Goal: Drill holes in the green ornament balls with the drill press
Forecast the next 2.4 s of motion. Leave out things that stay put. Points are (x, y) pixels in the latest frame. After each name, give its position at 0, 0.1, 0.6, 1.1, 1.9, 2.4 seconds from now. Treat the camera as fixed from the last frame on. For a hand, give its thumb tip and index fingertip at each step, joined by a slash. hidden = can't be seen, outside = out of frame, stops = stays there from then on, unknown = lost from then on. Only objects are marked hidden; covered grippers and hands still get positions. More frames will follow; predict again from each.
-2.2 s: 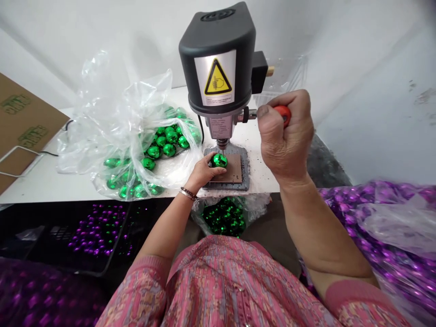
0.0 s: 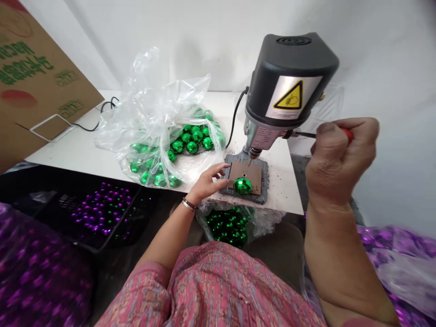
drill press lever with red knob: (344, 135) (343, 137) (340, 138) (338, 141) (354, 112) (359, 106)
green ornament ball: hidden hidden (197, 142) (227, 168) (242, 168) (246, 171)
left hand: (224, 177)/(228, 164) (205, 160)/(208, 150) (202, 145)/(196, 140) (227, 164)/(227, 163) (247, 175)/(243, 162) (249, 180)/(247, 161)
right hand: (326, 127)/(325, 134) (325, 130)/(325, 134) (321, 132)/(320, 135) (321, 133)/(322, 139) (328, 98)/(347, 117) (333, 93)/(353, 110)

